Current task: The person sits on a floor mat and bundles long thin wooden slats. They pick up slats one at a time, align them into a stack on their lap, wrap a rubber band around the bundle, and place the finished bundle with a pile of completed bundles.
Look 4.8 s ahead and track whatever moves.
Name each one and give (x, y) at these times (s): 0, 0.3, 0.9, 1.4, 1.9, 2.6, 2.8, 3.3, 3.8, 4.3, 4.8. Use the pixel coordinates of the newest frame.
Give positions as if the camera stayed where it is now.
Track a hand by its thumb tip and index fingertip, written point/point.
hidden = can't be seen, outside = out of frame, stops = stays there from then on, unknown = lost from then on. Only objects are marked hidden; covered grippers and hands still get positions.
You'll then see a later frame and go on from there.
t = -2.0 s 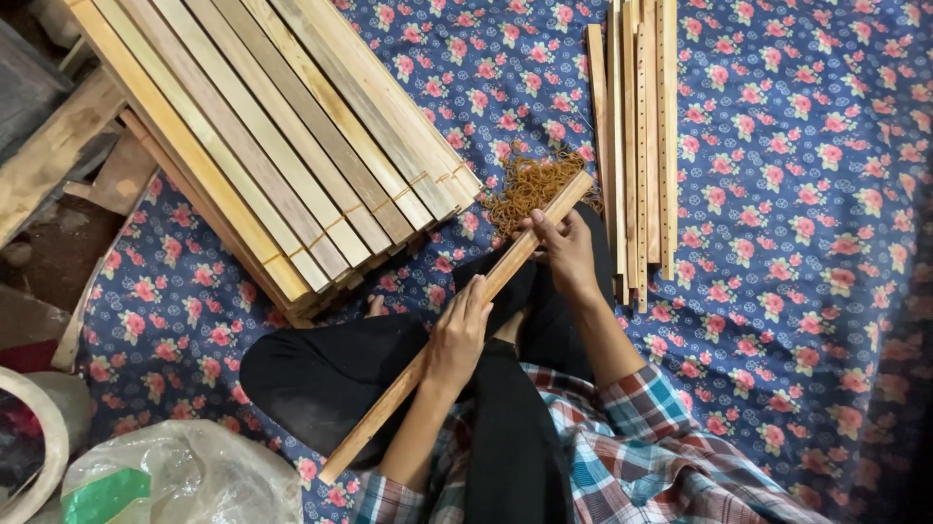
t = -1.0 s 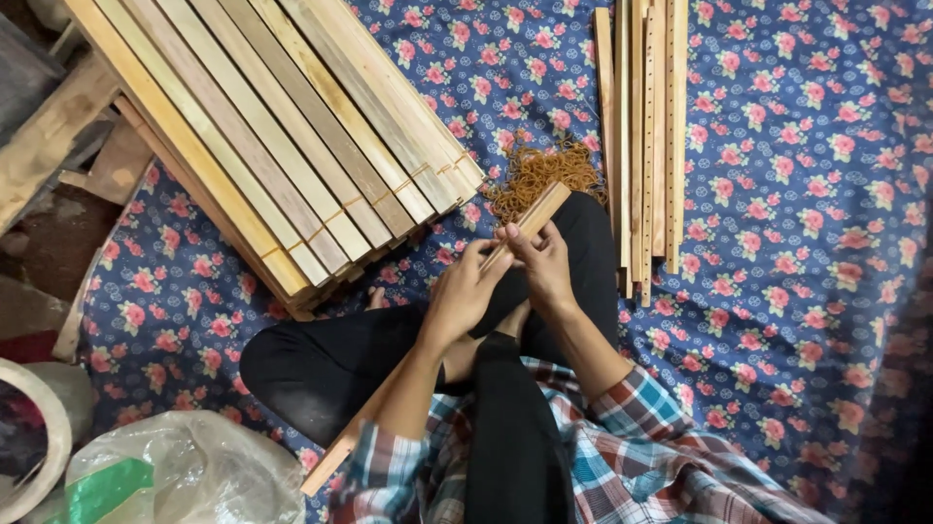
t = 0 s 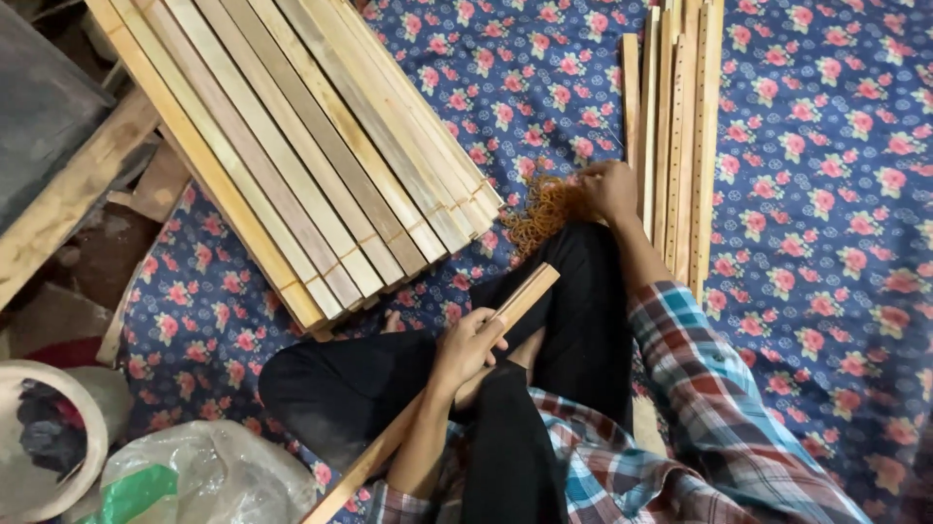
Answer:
first pair of wooden slats: (426, 400) (420, 423) (415, 463) (419, 447) (441, 446) (287, 381) (284, 350) (379, 195) (501, 181) (483, 350) (454, 370)
orange rubber band: hidden (587, 170) (597, 270) (526, 339) (538, 314) (527, 369) (522, 362) hidden hidden hidden hidden
left hand: (502, 325)/(506, 324) (508, 342)/(512, 339) (511, 377)/(519, 369) (484, 352)/(489, 349) (501, 365)/(507, 365) (488, 373)/(479, 366) (497, 363)/(483, 358) (424, 248)/(309, 228) (484, 303)/(459, 277) (464, 388)/(451, 338) (475, 375)/(460, 375)
right hand: (582, 178)/(578, 173) (593, 178)/(590, 167) (592, 289)/(594, 242) (559, 392)/(556, 398) (572, 297)/(560, 274) (528, 390)/(545, 369) (512, 386)/(521, 366) (501, 371)/(503, 358) (534, 292)/(526, 258) (620, 223)/(622, 177) (570, 239)/(578, 213)

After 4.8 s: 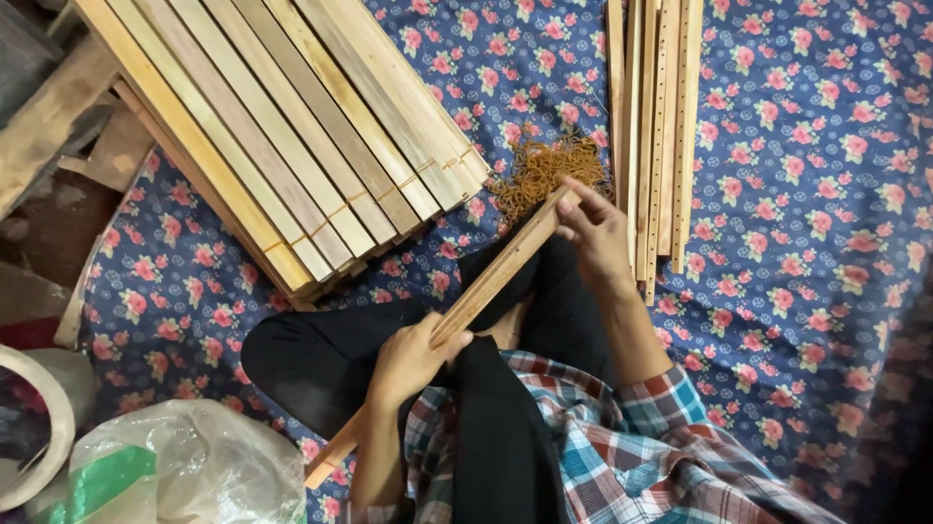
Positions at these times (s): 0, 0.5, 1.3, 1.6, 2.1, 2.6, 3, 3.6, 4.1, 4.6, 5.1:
first pair of wooden slats: (445, 332) (433, 338) (412, 344) (407, 358) (400, 389) (394, 406) (384, 418) (380, 417) (400, 435) (349, 443) (243, 382)
orange rubber band: hidden hidden hidden (538, 147) (557, 146) (539, 235) (511, 249) (478, 287) (492, 313) (492, 342) (501, 351)
left hand: (466, 336)/(449, 338) (524, 247)/(523, 267) (509, 262)/(510, 278) (503, 269)/(506, 285) (490, 285)/(493, 298) (475, 297)/(482, 306) (475, 310)/(481, 317) (453, 308)/(461, 326) (453, 330)/(465, 343) (469, 353)/(462, 361) (471, 344)/(457, 351)
right hand: (562, 200)/(569, 177) (559, 209)/(561, 196) (537, 165)/(541, 160) (544, 153)/(545, 149) (555, 151)/(564, 153) (542, 221)/(537, 212) (523, 272)/(517, 214) (506, 305)/(502, 282) (525, 296)/(514, 260) (508, 323)/(505, 305) (499, 373)/(522, 349)

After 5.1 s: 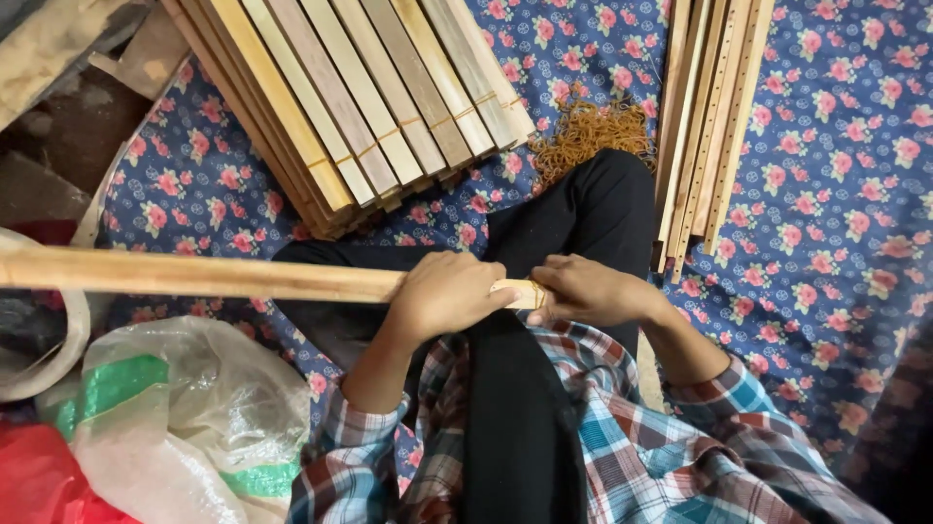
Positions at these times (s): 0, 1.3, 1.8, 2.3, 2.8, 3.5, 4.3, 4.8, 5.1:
first pair of wooden slats: (292, 281) (366, 87) outside (305, 2) (312, 5) (310, 18) stops
second pair of wooden slats: hidden hidden hidden hidden hidden hidden (684, 130) (600, 153) (589, 166)
orange rubber band: (536, 295) hidden hidden hidden hidden (388, 148) stops
left hand: (506, 286)/(488, 294) (525, 263)/(515, 216) (413, 145)/(384, 85) (390, 142)/(364, 89) (393, 142)/(374, 90) (523, 172)/(514, 122) (638, 220)/(635, 199) (597, 196)/(598, 173) (588, 195)/(588, 178)
right hand: (528, 320)/(549, 302) (515, 288)/(514, 237) (392, 158)/(401, 145) (393, 113)/(401, 129) (387, 162)/(399, 116) (565, 191)/(567, 171) (670, 208)/(666, 202) (670, 206)/(682, 206) (673, 210)/(682, 215)

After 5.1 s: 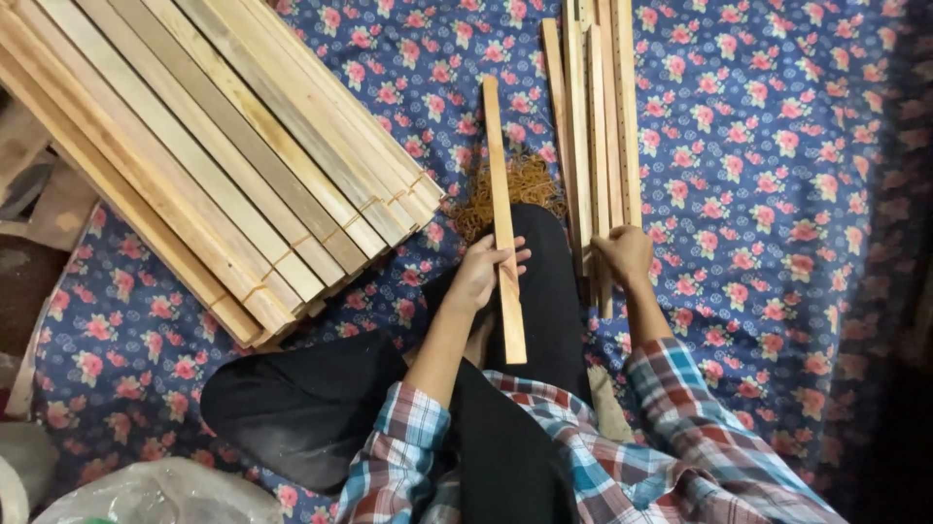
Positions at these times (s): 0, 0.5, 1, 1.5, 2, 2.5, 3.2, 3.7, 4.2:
second pair of wooden slats: (503, 221) (502, 228) (523, 215) (434, 320) (414, 353) (420, 353) (419, 352) (421, 352) (394, 364)
left hand: (508, 250)/(506, 231) (511, 244)/(511, 241) (447, 335)/(447, 297) (375, 433)/(385, 400) (462, 309)/(439, 276) (469, 311)/(456, 287) (468, 309)/(456, 286) (496, 255)/(499, 268) (480, 274)/(479, 290)
right hand: (595, 244)/(605, 246) (500, 283)/(517, 278) (579, 174)/(564, 153) (495, 235)/(497, 220) (495, 240)/(504, 231) (508, 232)/(498, 225) (509, 230)/(499, 230) (505, 233)/(495, 225) (557, 199)/(556, 192)

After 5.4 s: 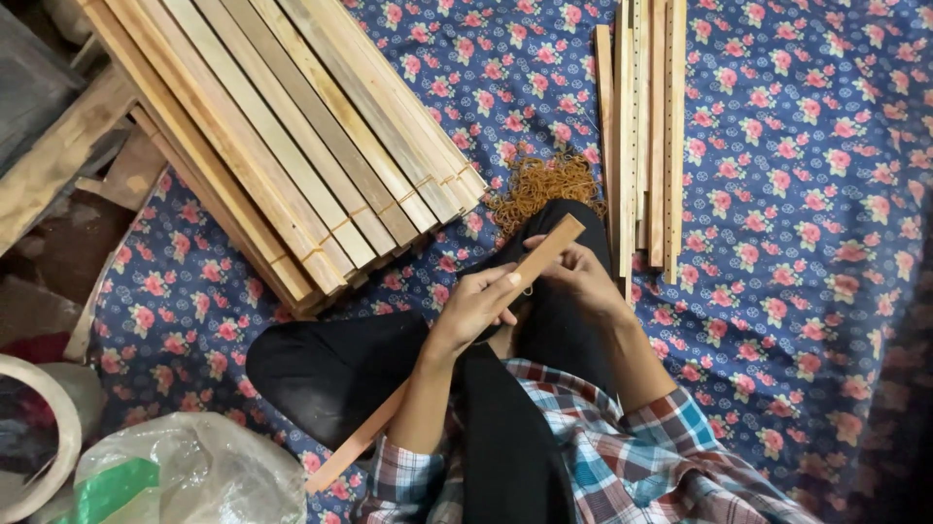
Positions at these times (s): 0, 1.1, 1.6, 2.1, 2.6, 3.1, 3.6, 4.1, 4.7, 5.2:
second pair of wooden slats: (445, 355) (403, 410) (392, 411) (367, 438) (266, 410) (360, 214) (426, 209) (452, 204) (497, 256) (487, 293)
orange rubber band: (528, 290) (511, 300) (476, 311) (504, 349) (501, 376) (490, 335) hidden hidden hidden hidden
left hand: (517, 278)/(520, 274) (489, 333)/(491, 328) (437, 322)/(449, 332) (483, 372)/(481, 364) (478, 383)/(452, 389) (432, 263)/(318, 244) (447, 199)/(441, 205) (484, 237)/(470, 229) (438, 369)/(434, 340) (440, 394)/(435, 371)
right hand: (536, 269)/(531, 248) (515, 303)/(510, 261) (554, 323)/(551, 316) (521, 337)/(508, 295) (510, 410)/(519, 380) (479, 355)/(488, 354) (485, 320)/(474, 330) (479, 352)/(474, 333) (590, 139)/(620, 77) (568, 195)/(583, 146)

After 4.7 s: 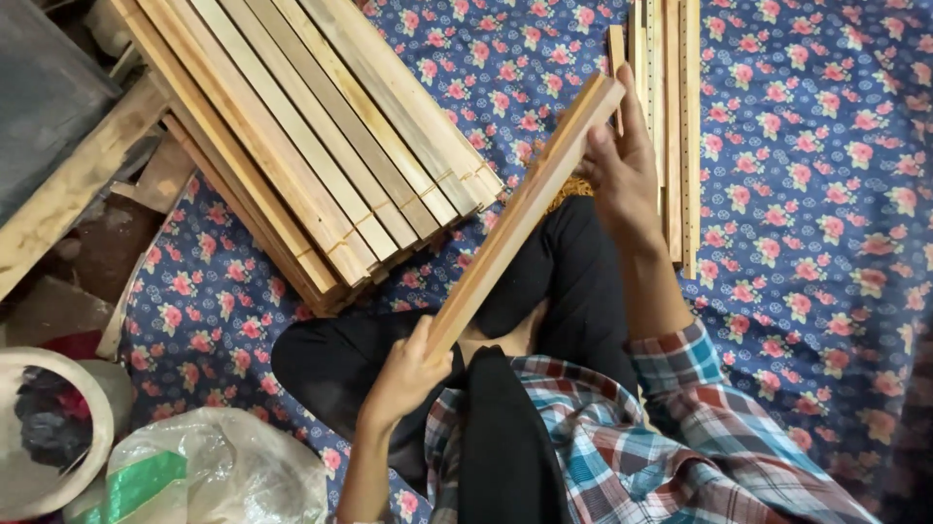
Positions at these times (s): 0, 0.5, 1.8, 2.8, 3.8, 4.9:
second pair of wooden slats: (503, 245) (493, 282) (447, 360) (426, 382) (401, 434) (350, 195)
orange rubber band: hidden hidden (554, 172) (529, 254) (504, 304) hidden
left hand: (445, 358)/(441, 330) (447, 384)/(442, 362) (524, 270)/(527, 291) (509, 285)/(515, 299) (482, 337)/(481, 346) (475, 306)/(410, 284)
right hand: (592, 127)/(620, 69) (571, 185)/(586, 139) (554, 168)/(553, 166) (531, 281)/(520, 224) (519, 303)/(516, 253) (491, 340)/(495, 352)

